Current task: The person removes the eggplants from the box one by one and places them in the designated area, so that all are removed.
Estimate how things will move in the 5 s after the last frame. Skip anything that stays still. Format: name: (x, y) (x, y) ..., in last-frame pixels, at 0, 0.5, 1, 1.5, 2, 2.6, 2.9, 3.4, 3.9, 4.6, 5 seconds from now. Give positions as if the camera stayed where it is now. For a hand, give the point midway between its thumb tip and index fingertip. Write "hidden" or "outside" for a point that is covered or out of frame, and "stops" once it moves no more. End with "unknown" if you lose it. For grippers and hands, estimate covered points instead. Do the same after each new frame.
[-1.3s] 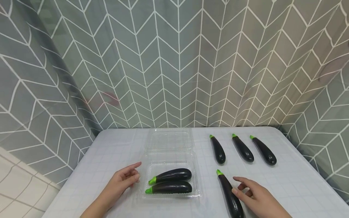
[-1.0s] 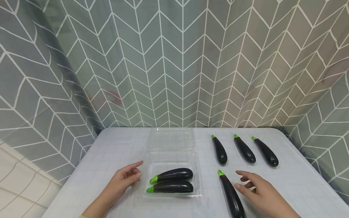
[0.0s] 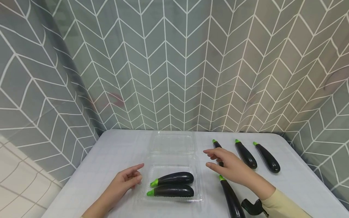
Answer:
dark purple eggplant with green stem: (173, 179) (173, 179) (173, 179) (173, 179) (172, 178) (172, 163) (175, 161) (186, 162) (203, 162) (226, 166) (238, 171)
right hand: (205, 160) (187, 159) (173, 169) (170, 178) (169, 180) (168, 165) (169, 161) (180, 162) (198, 161) (223, 164) (235, 167)

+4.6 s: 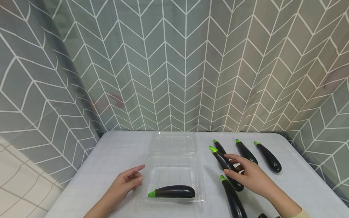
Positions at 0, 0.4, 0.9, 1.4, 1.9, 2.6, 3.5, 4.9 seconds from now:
dark purple eggplant with green stem: (227, 167) (240, 171) (251, 177) (262, 184) (270, 193) (271, 197) (268, 199) (269, 199)
right hand: (224, 164) (236, 167) (248, 173) (258, 180) (268, 188) (269, 191) (266, 193) (270, 192)

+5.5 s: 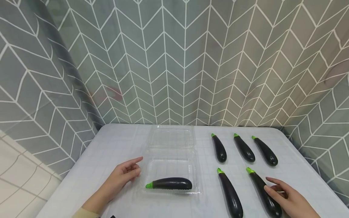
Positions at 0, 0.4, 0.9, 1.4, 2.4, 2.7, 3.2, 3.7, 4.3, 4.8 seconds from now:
right hand: (267, 184) (273, 182) (272, 171) (247, 154) (200, 146) (190, 149) (176, 157) (166, 170) (166, 185) (164, 179)

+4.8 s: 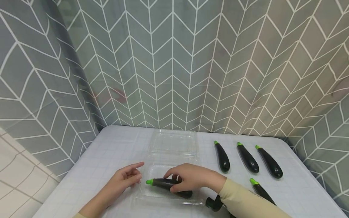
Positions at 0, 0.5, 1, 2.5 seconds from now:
dark purple eggplant with green stem: (170, 185) (174, 171) (192, 160) (236, 160)
right hand: (166, 187) (170, 170) (188, 158) (235, 157)

